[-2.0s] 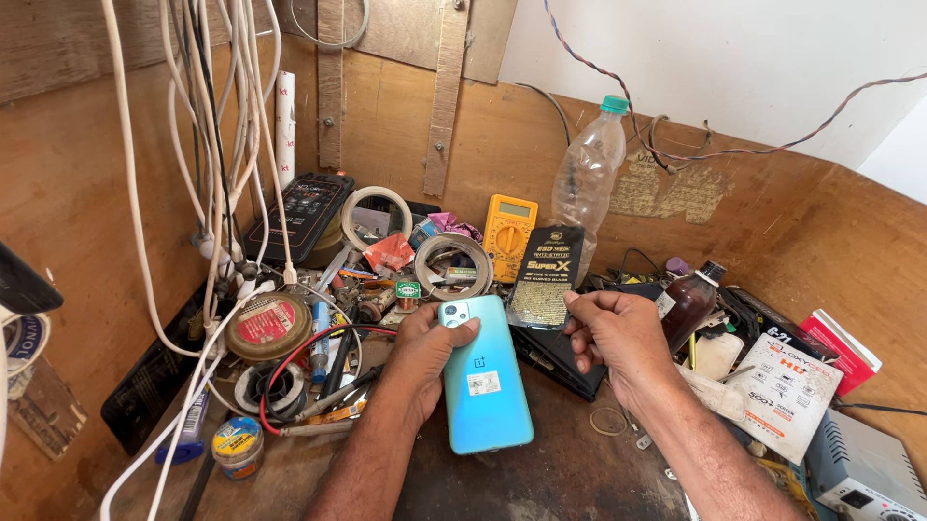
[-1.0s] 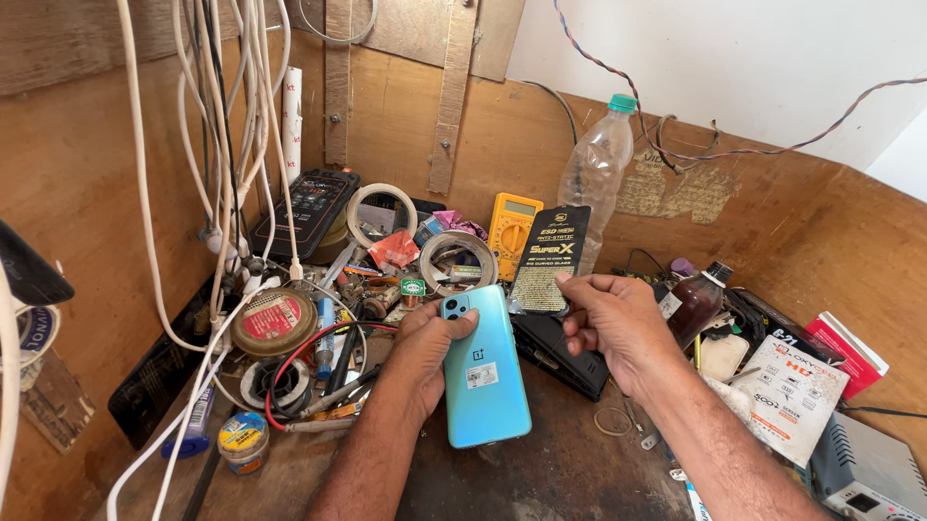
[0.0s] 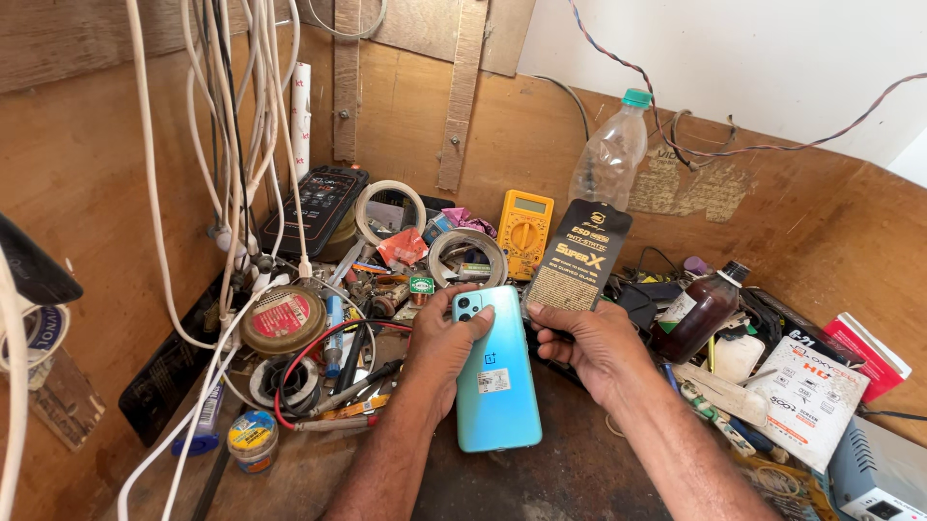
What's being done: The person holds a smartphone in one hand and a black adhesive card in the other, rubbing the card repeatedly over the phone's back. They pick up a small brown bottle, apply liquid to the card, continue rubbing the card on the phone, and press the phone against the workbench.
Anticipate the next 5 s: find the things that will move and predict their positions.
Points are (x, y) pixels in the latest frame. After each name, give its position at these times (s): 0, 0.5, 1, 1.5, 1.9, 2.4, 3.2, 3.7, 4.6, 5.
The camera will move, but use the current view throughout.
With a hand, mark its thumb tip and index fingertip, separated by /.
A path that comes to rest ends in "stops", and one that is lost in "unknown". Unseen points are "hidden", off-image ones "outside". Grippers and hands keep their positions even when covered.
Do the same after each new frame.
turquoise smartphone: (495, 369) (494, 386) (497, 377) (496, 378) (497, 379) (497, 379) (495, 377) (497, 380) (496, 384) (492, 397)
black card with gold lettering: (577, 260) (591, 255) (607, 256) (599, 272) (602, 267) (600, 259) (593, 266) (601, 260) (598, 253) (579, 252)
left hand: (490, 313)/(476, 289) (503, 328)/(490, 298) (502, 321)/(492, 295) (502, 320)/(492, 293) (503, 320)/(492, 295) (502, 322)/(492, 297) (498, 319)/(488, 295) (503, 324)/(492, 300) (509, 328)/(499, 302) (518, 338)/(513, 306)
right hand: (539, 311)/(541, 307) (544, 302)/(543, 297) (561, 299)/(560, 295) (550, 299)/(549, 295) (547, 300)/(549, 296) (544, 304)/(546, 303) (542, 318)/(546, 312) (544, 311)/(547, 309) (546, 305)/(549, 303) (552, 314)/(554, 314)

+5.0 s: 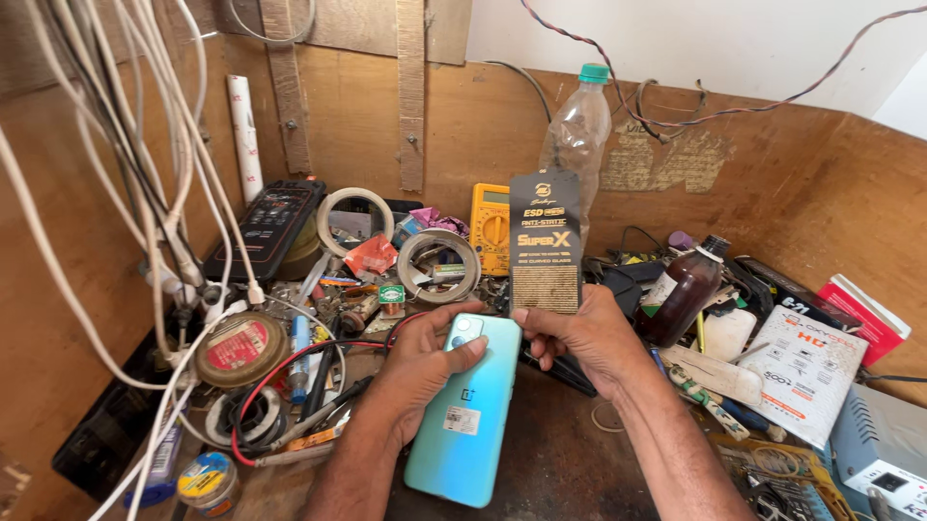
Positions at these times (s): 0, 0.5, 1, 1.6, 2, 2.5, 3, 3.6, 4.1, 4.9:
turquoise smartphone: (465, 408) (466, 407) (466, 404) (468, 399) (470, 399) (469, 399) (466, 401) (463, 388) stops
black card with gold lettering: (545, 243) (564, 253) (574, 269) (567, 280) (568, 274) (576, 271) (580, 277) (565, 281) (569, 276) (572, 266)
left hand: (487, 343)/(482, 307) (486, 341)/(480, 305) (484, 340)/(474, 303) (481, 333)/(474, 312) (517, 361)/(477, 311) (518, 384)/(452, 292) (511, 381)/(453, 297) (509, 367)/(449, 296) (512, 372)/(454, 296) (511, 376)/(451, 297)
right hand: (521, 313)/(525, 312) (525, 317)/(528, 313) (525, 325)/(526, 326) (523, 321)/(524, 326) (526, 320)/(525, 317) (523, 323)/(527, 324) (522, 329)/(521, 332) (515, 332)/(515, 334) (516, 325)/(522, 329) (513, 320)/(516, 326)

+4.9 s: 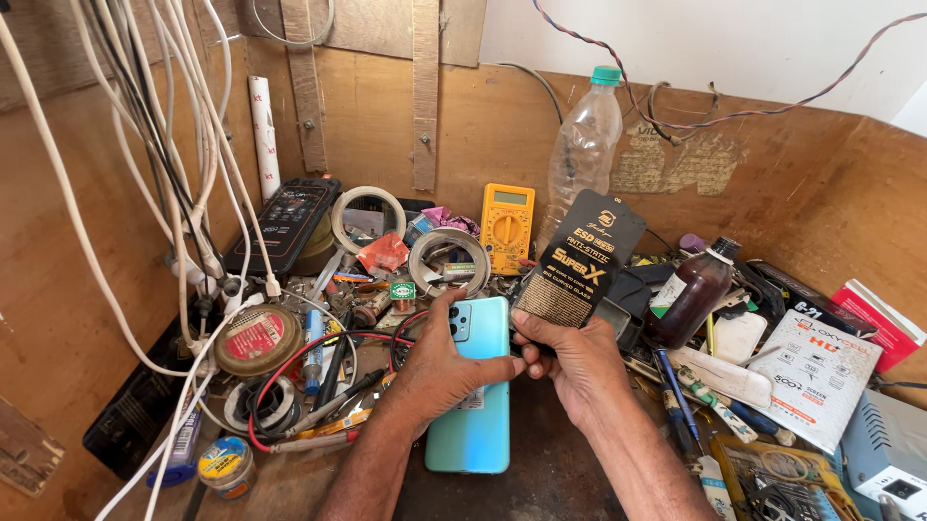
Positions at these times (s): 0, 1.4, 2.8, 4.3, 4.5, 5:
turquoise smartphone: (471, 384) (471, 383) (470, 381) (465, 402) stops
black card with gold lettering: (579, 262) (573, 256) (567, 259) (554, 279) (553, 280) (552, 287)
left hand: (516, 370)/(459, 292) (520, 364)/(490, 282) (518, 364)/(486, 295) (485, 298)/(468, 311) stops
right hand: (520, 315)/(523, 321) (515, 316)/(519, 320) (518, 314)/(520, 316) (503, 331)/(505, 330) (502, 335)/(506, 333) (503, 345)/(507, 341)

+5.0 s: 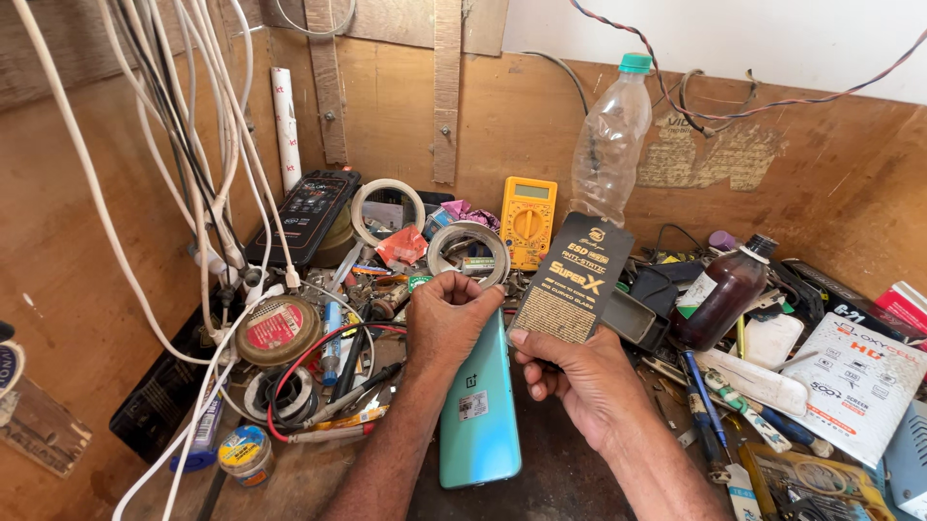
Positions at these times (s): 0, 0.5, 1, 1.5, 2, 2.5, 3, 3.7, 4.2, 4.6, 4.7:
black card with gold lettering: (572, 279) (570, 281) (565, 301) (569, 302) (572, 312) (572, 321) (570, 330) (573, 331) (578, 327) stops
right hand: (520, 338)/(523, 335) (519, 344)/(524, 341) (520, 350)/(526, 350) (522, 358)/(529, 357) (526, 374)/(534, 373) (528, 386)/(533, 388) (530, 397)/(538, 399) (527, 393)/(531, 395) (529, 389)/(531, 389) stops

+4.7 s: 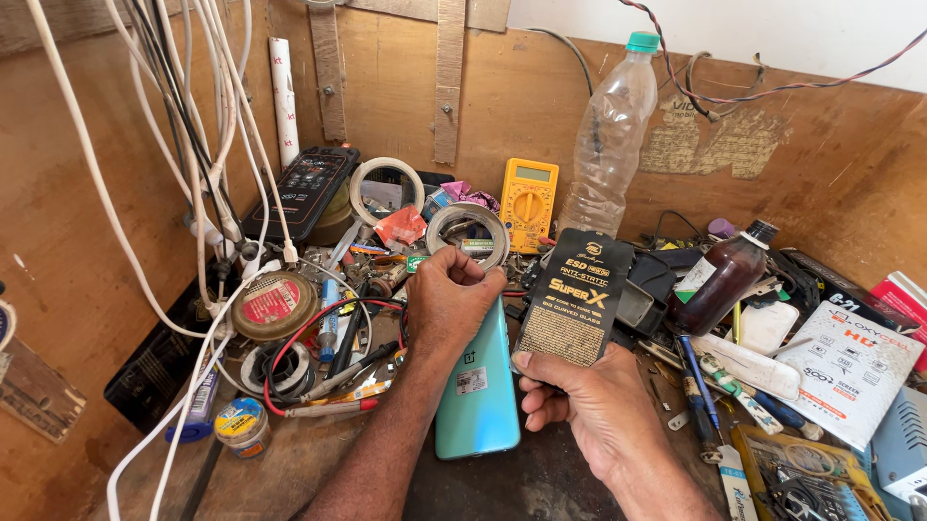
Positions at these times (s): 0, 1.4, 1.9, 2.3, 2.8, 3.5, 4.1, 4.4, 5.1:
black card with gold lettering: (577, 300) (581, 301) (583, 305) (582, 305) (575, 314) (586, 312) (588, 297) (593, 299) (595, 292)
left hand: (497, 274)/(478, 282) (502, 281)/(481, 287) (501, 281)/(480, 287) (503, 283)/(481, 286) (496, 271)/(474, 277) (480, 289)/(490, 289) (493, 296)/(478, 265) stops
right hand: (525, 359)/(530, 359) (531, 364)/(532, 364) (530, 364)/(530, 368) (527, 361)/(528, 366) (541, 344)/(535, 361) (545, 342)/(543, 353) (537, 359)/(536, 358) stops

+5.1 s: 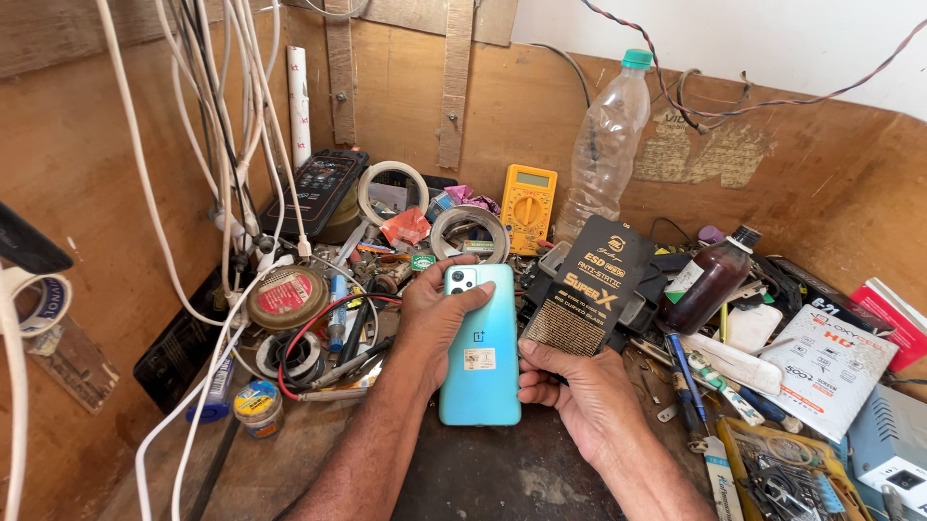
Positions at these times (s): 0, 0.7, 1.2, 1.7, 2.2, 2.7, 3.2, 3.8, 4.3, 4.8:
black card with gold lettering: (587, 288) (574, 301) (565, 308) (554, 314) stops
small brown bottle: (707, 281) (707, 281) (707, 281) (707, 281) (701, 270) (706, 268) (666, 305) (591, 322) (586, 319) (586, 314)
left hand: (491, 288)/(475, 261) (477, 282)/(487, 284) (477, 286)/(485, 287) (467, 283)/(484, 287) (459, 279)/(476, 285) (463, 282)/(477, 291) (461, 284)/(478, 290) (455, 282)/(471, 290) stops
right hand: (531, 344)/(526, 351) (553, 323)/(540, 336) (574, 333)/(571, 344) (711, 301)/(768, 294) (671, 286)/(718, 275) (703, 277)/(716, 269) (661, 322)/(658, 291) (620, 349)/(593, 288) (629, 336)/(576, 275) (625, 330)/(580, 272)

